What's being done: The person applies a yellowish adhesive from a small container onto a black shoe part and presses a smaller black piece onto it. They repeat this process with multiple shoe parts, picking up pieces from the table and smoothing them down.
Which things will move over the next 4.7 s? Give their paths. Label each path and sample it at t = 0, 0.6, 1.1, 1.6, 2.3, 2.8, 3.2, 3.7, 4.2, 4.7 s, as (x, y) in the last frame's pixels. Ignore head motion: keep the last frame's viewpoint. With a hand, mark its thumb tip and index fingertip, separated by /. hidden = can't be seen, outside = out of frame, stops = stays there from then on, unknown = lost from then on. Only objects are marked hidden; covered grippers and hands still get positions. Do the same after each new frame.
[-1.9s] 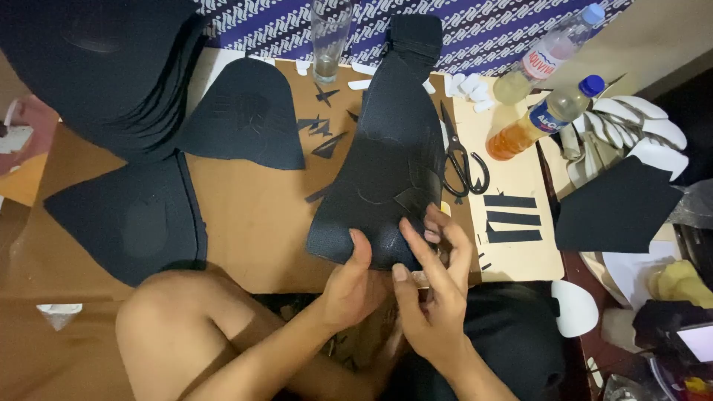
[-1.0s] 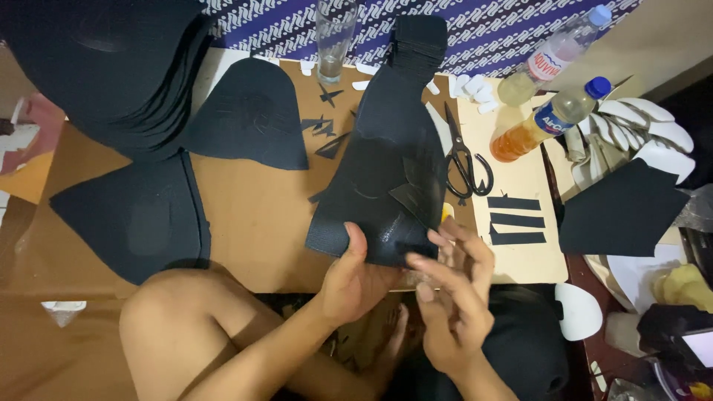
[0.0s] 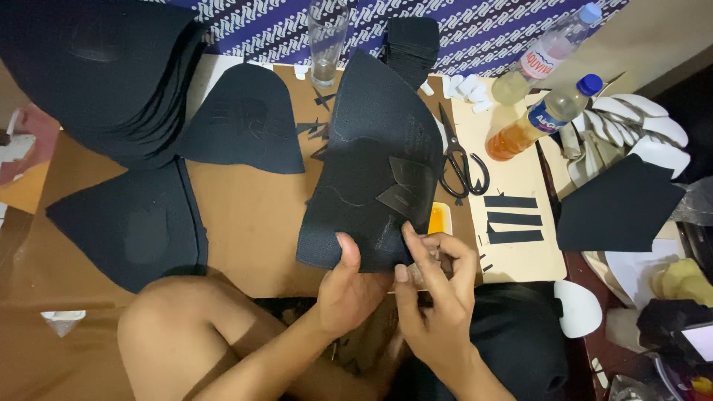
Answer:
black fabric shoe upper: (373, 173) (374, 172) (370, 170) (381, 178) (388, 183) (388, 184) (390, 183) (393, 186) (385, 187) (383, 187)
left hand: (341, 235)/(410, 218) (340, 236)/(407, 214) (337, 232)/(414, 220) (335, 225)/(394, 200) (365, 241)/(401, 219) (363, 241)/(414, 227) (359, 236)/(420, 226) (393, 261)/(396, 227) (400, 266)/(406, 253) (399, 266)/(411, 248)
right hand: (405, 266)/(411, 230) (402, 267)/(405, 232) (395, 278)/(388, 252) (428, 268)/(424, 247) (413, 266)/(403, 243) (415, 269)/(397, 249) (415, 270)/(400, 266) (427, 265)/(441, 241) (416, 265)/(413, 237) (418, 273)/(403, 246)

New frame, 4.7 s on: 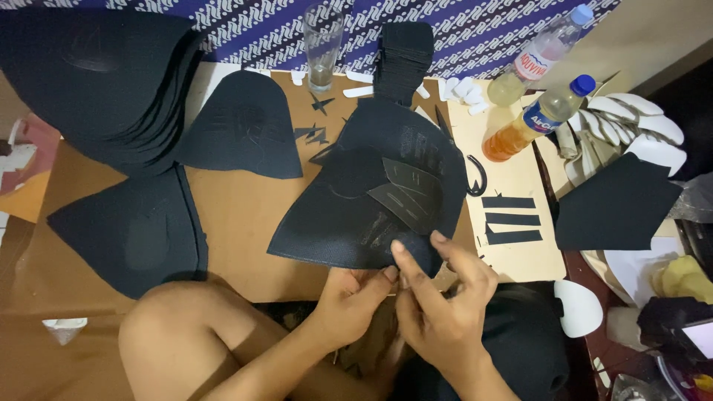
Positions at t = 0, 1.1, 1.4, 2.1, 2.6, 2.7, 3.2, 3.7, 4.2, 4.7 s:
black fabric shoe upper: (379, 189) (377, 190) (357, 189) (348, 191) (354, 179) (339, 173) (333, 148) (348, 155) (383, 183) (399, 196)
left hand: (395, 268)/(407, 249) (396, 268)/(406, 244) (393, 274)/(404, 288) (384, 274)/(387, 299) (363, 243)/(361, 206) (354, 238)/(355, 256) (329, 218)/(319, 189) (350, 219)/(357, 205) (390, 240)/(398, 252) (407, 258)/(358, 288)
right hand: (415, 274)/(398, 247) (423, 281)/(422, 235) (411, 291)/(414, 237) (391, 306)/(385, 251) (508, 278)/(541, 253) (491, 255)/(510, 222) (425, 250)/(431, 236) (437, 261)/(440, 252) (437, 280)/(438, 252) (419, 261)/(414, 230)

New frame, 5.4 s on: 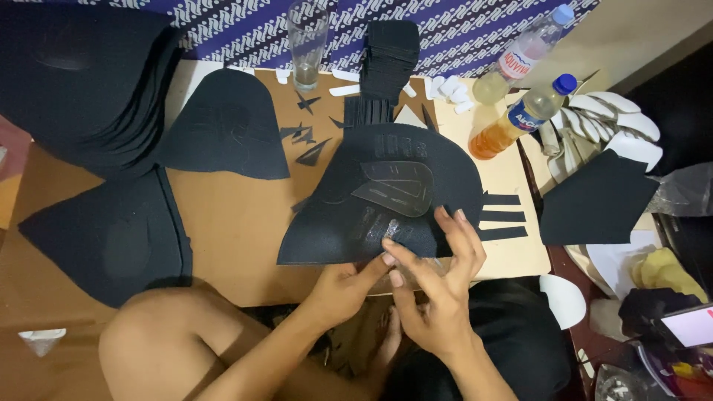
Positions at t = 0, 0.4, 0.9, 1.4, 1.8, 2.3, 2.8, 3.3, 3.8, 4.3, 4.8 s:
black fabric shoe upper: (384, 198) (382, 191) (376, 192) (378, 195) (374, 195) (379, 197) (376, 198) (374, 191) (406, 227) (372, 230) (384, 213)
left hand: (391, 257)/(355, 286) (387, 247)/(395, 258) (389, 255)/(359, 302) (390, 257)/(342, 293) (389, 256)/(345, 295) (393, 259)/(346, 297) (391, 259)/(358, 304) (385, 250)/(341, 287) (365, 264)/(375, 238) (250, 176)/(327, 185) (325, 302)/(330, 208)
right hand: (402, 266)/(387, 243) (455, 289)/(458, 265) (411, 267)/(408, 234) (406, 266)/(405, 232) (405, 272)/(397, 240) (410, 263)/(406, 232) (408, 263)/(405, 239) (502, 309)/(541, 310) (484, 237)/(528, 181) (430, 248)/(505, 180) (430, 228)/(508, 204)

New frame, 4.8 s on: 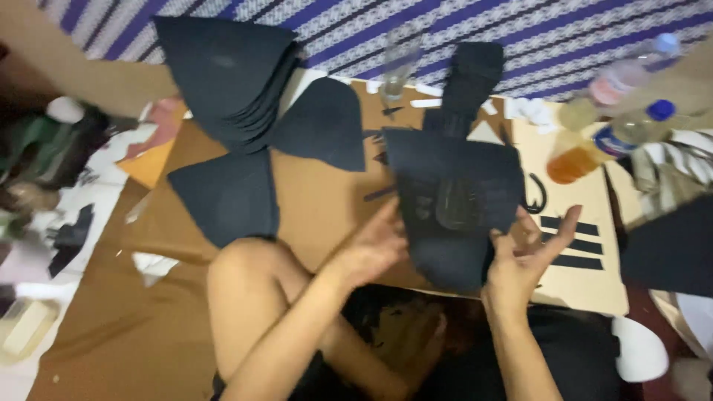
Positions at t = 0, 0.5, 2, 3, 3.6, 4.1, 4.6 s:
black fabric shoe upper: (451, 206) (374, 209) (230, 215) (236, 214) stops
left hand: (387, 269)/(403, 195) (368, 228)/(361, 190) (265, 223)/(267, 216) (365, 225)/(374, 252) (479, 272)/(478, 217) (488, 266)/(477, 214) (479, 263)/(470, 211)
right hand: (494, 232)/(580, 217) (444, 246)/(507, 208) (529, 280)/(583, 254) (500, 262)/(530, 234) (503, 273)/(523, 240) (491, 282)/(486, 249) (507, 276)/(491, 264)

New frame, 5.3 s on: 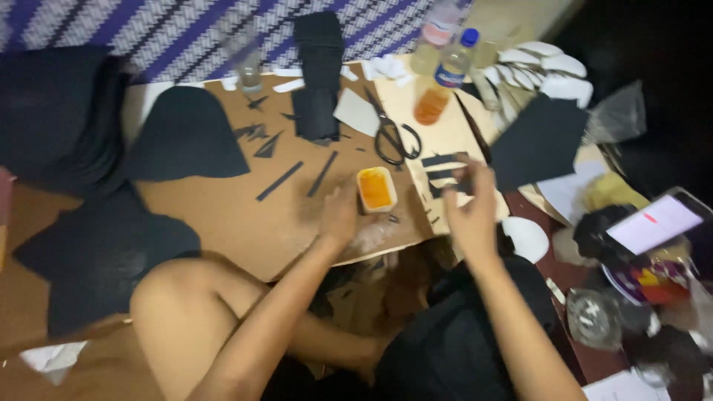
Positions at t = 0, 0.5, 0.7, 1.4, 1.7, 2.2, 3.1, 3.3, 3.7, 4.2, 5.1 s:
narrow black strip: hidden hidden hidden hidden hidden hidden hidden hidden (300, 108) (290, 119) (331, 163)
left hand: (377, 216)/(359, 174) (289, 159)/(286, 173) (283, 146)/(284, 174) (257, 142)/(274, 169) (277, 155)/(284, 164) (284, 159)/(285, 160) (263, 115)/(269, 115) (303, 111)/(290, 117) (300, 115)/(301, 122) (307, 127)/(298, 127) (337, 191)/(336, 175)
right hand: (451, 191)/(458, 155) (390, 206)/(389, 205) (349, 240)/(337, 215) (358, 197)/(356, 176) (364, 189)/(360, 173) (352, 183)/(351, 169) (378, 187)/(380, 164) (376, 188)/(377, 167) (398, 179)/(401, 161) (385, 172)/(395, 149) (344, 178)/(362, 153)

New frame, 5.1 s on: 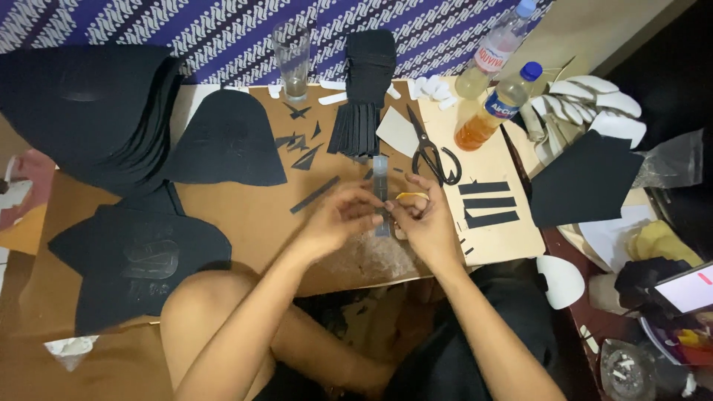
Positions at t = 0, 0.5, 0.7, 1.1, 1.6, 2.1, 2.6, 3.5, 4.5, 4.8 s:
black fabric shoe upper: (84, 100) (84, 100) (84, 100) (84, 100) (84, 100) (84, 100) (97, 95) (366, 182) (335, 189) (337, 192)
narrow black strip: (381, 192) (308, 142) (282, 141) (323, 162) (323, 157) (318, 151) (318, 151) hidden hidden hidden
left hand: (383, 220)/(382, 202) (319, 174)/(310, 151) (289, 165)/(281, 145) (322, 168)/(313, 165) (319, 161)/(315, 158) (270, 126)/(266, 124) (79, 74)/outside (334, 187)/(327, 174) (277, 185)/(293, 174) (289, 187)/(310, 179)
right hand: (389, 205)/(408, 180) (409, 167)/(404, 152) (427, 165)/(425, 154) (431, 158)/(434, 147) (428, 161)/(432, 150) (430, 156)/(435, 142) (442, 166)/(447, 154) (404, 190)/(459, 137) (402, 240)/(410, 225) (418, 232)/(421, 230)

